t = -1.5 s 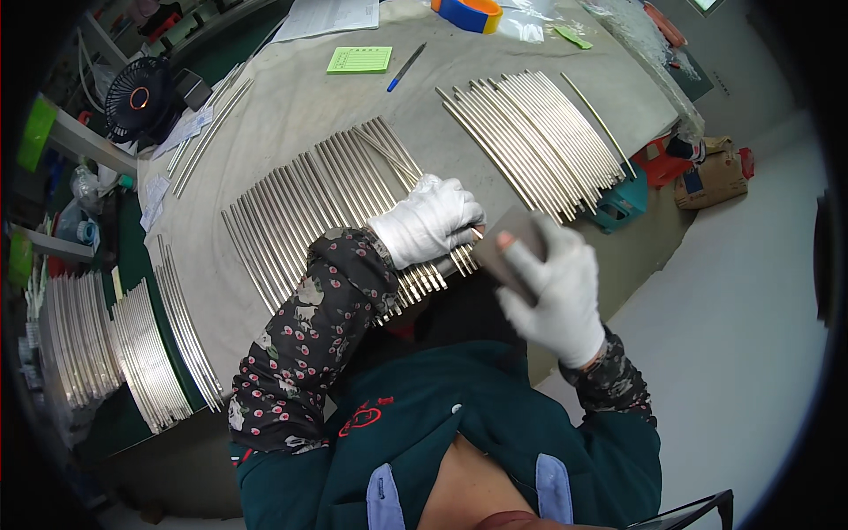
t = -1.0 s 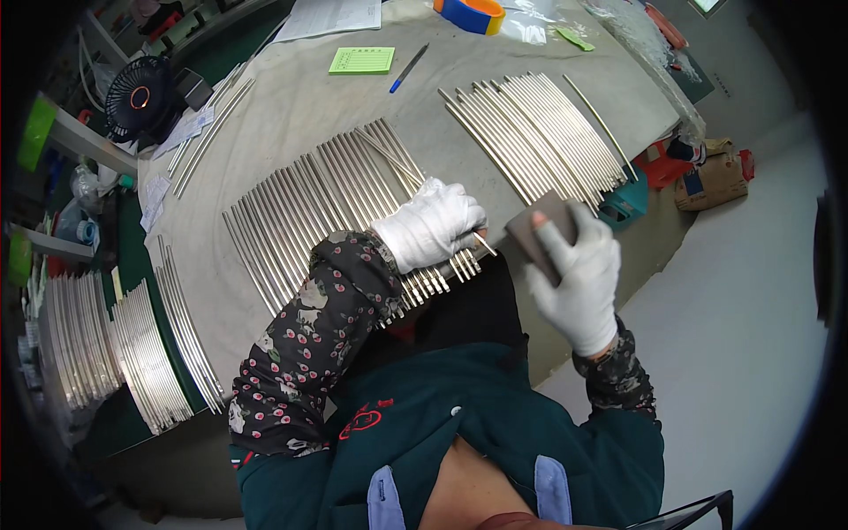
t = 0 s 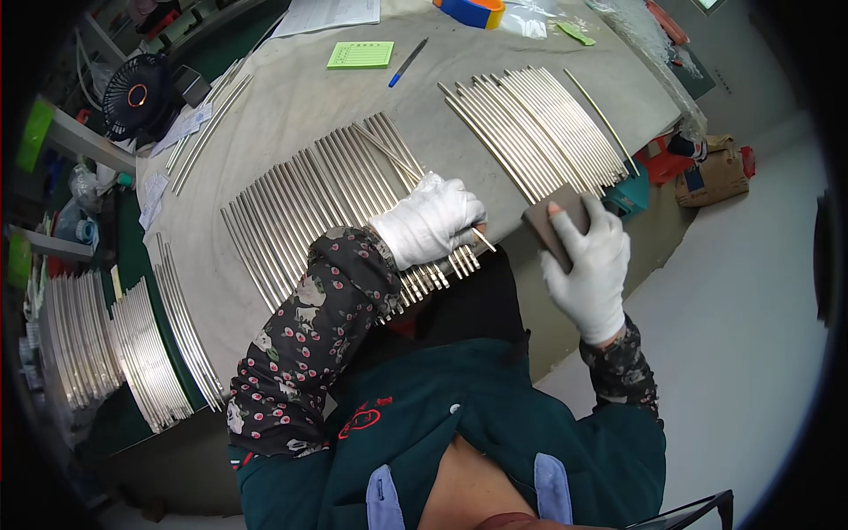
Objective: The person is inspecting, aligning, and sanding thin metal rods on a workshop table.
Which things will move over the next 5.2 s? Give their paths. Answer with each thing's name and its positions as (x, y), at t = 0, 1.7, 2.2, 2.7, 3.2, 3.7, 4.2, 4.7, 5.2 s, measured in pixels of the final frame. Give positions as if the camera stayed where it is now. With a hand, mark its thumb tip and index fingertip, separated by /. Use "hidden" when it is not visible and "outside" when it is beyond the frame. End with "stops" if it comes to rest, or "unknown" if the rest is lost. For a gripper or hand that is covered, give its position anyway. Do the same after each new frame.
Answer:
dark brown sanding block: (558, 225) (507, 255) (488, 267) (545, 232) (496, 269) (430, 283) (380, 324) (480, 258) (374, 288)
wide batch of metal rods: (333, 216) (338, 214) (342, 212) (344, 216) (352, 236) (350, 231) (357, 230) (360, 224) (369, 218)
left hand: (474, 238)/(469, 231) (450, 231)/(463, 198) (456, 229)/(472, 193) (452, 234)/(469, 192) (367, 260)/(373, 202) (389, 240)/(397, 188) (401, 234)/(409, 182) (297, 254)/(290, 199) (340, 232)/(333, 180)
right hand: (541, 261)/(544, 212) (513, 285)/(513, 236) (489, 305)/(485, 254) (541, 262)/(548, 215) (497, 297)/(495, 247) (448, 309)/(426, 270) (419, 352)/(375, 319) (493, 281)/(485, 232) (414, 305)/(379, 267)

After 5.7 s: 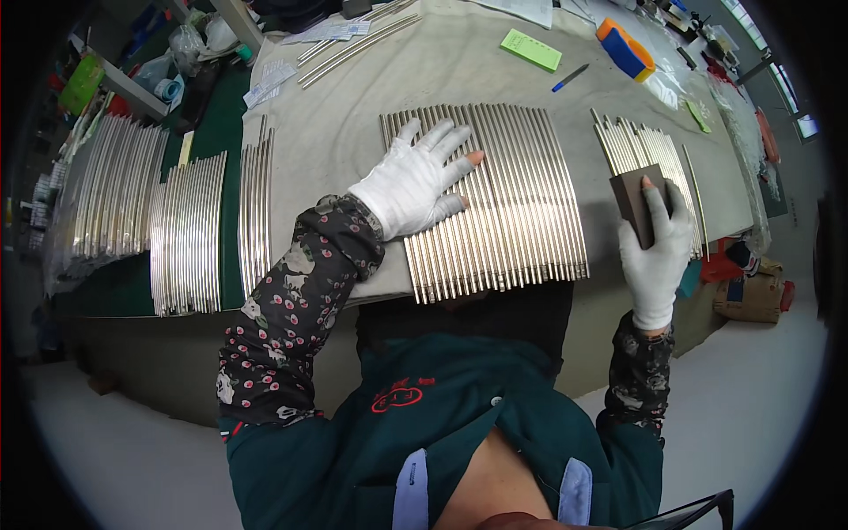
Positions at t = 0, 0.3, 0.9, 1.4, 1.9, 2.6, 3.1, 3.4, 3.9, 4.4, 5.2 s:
dark brown sanding block: (641, 201) (651, 183) (655, 190) stops
wide batch of metal rods: (488, 199) (489, 202) (452, 194) (443, 202) (444, 204) (446, 205) (448, 203) (449, 203) (447, 202) (449, 205) (454, 203)
left hand: (461, 203)/(475, 150) (461, 236)/(478, 178) (414, 330)/(434, 264) (408, 335)/(419, 261) (459, 342)/(481, 278) (459, 344)/(487, 284) (464, 337)/(492, 280) (467, 335)/(498, 279) (407, 302)/(402, 227) unknown
right hand: (628, 224)/(646, 181) (627, 198)/(654, 166) (453, 318)/(453, 227) (500, 292)/(516, 212) (509, 315)/(512, 228) (520, 314)/(533, 227) (522, 310)/(534, 222) (521, 310)/(535, 221) (506, 316)/(513, 234) (545, 258)/(544, 242) (521, 270)/(527, 249)

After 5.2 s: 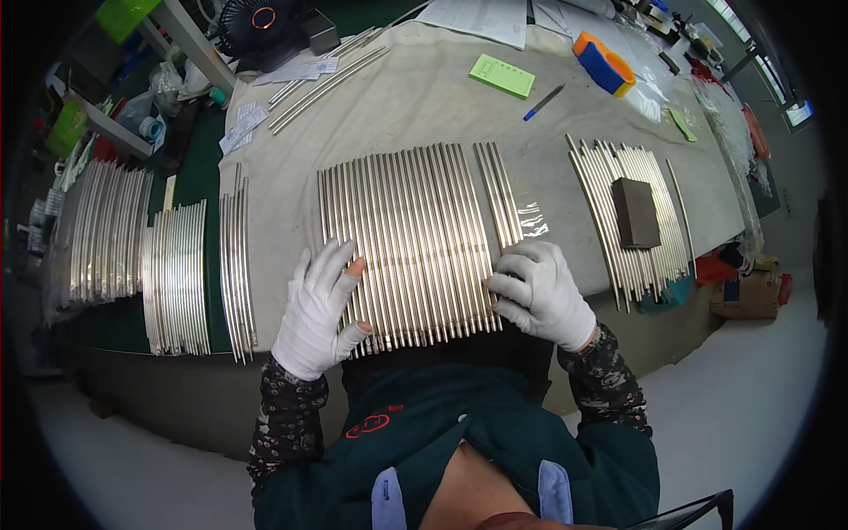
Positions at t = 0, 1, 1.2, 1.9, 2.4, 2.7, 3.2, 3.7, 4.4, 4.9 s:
wide batch of metal rods: (421, 246) (418, 247) (420, 247) (421, 244) (419, 245) (417, 244) (419, 241) (413, 241) (410, 232) (410, 232)
right hand: (494, 307)/(498, 287) (472, 325)/(463, 299) (467, 331)/(459, 306) (446, 337)/(433, 312) (431, 342)/(412, 316) (421, 343)/(401, 318) (399, 339)/(387, 316) (380, 334)/(377, 316) (377, 328)/(355, 297) (380, 323)/(356, 293)

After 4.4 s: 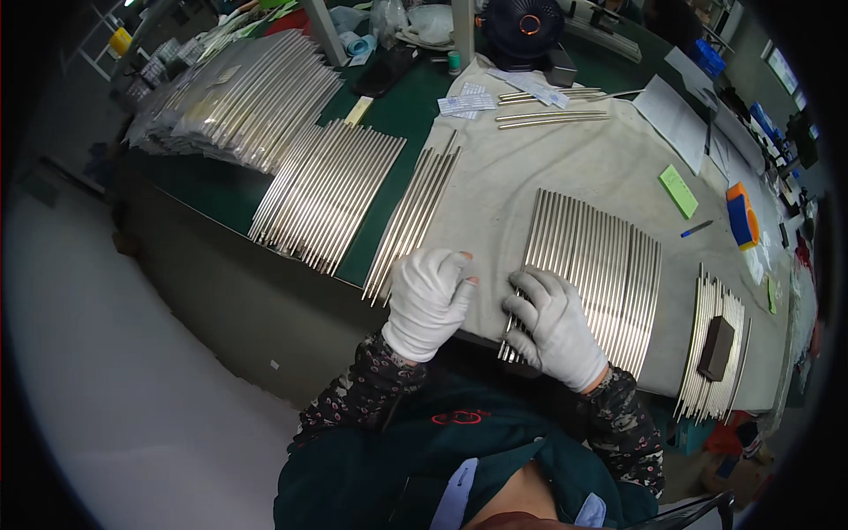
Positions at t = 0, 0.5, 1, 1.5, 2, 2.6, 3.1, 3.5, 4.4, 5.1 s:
small bunch of metal rods: (413, 216) (419, 215) (449, 233) stops
medium batch of metal rods: (326, 193) (326, 193) (326, 193) (326, 193) (322, 186) (318, 189) (326, 193) (330, 192) (347, 196) (356, 197)
left hand: (475, 286)/(465, 258) (428, 277)/(412, 264) (415, 258)/(400, 247) (402, 249)/(384, 248) (362, 240)/(349, 236) (376, 244)/(342, 236) (353, 240)/(332, 236) (338, 238)/(319, 232) (321, 234)/(304, 232) (307, 228)/(290, 224)

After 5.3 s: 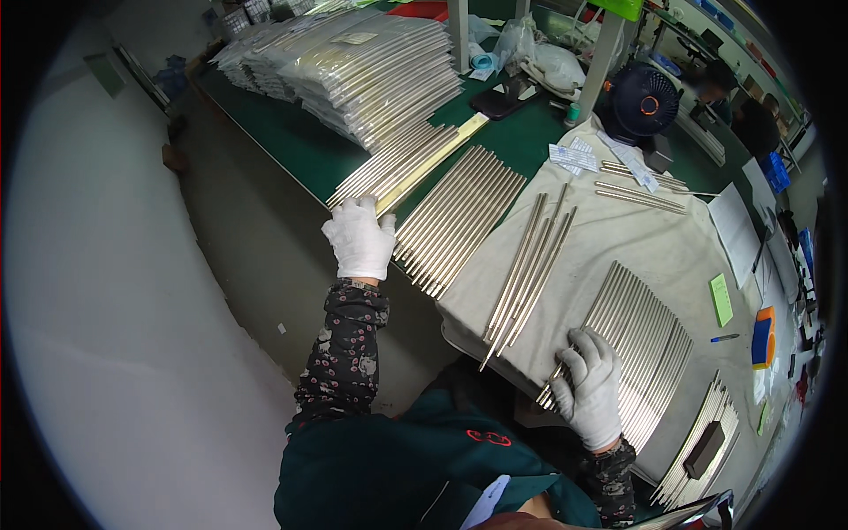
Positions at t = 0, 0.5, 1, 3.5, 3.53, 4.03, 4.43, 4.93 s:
clear plastic zip bag: (767, 379) (767, 379) (767, 379) (757, 368) (758, 366) (758, 361) (768, 354) (746, 349)
left hand: (389, 218)/(372, 206) (384, 217)/(368, 199) (386, 217)/(377, 208) (361, 205)/(353, 186) (360, 205)/(352, 186) (369, 210)/(361, 191) (379, 209)/(370, 191) (442, 214)/(439, 181)

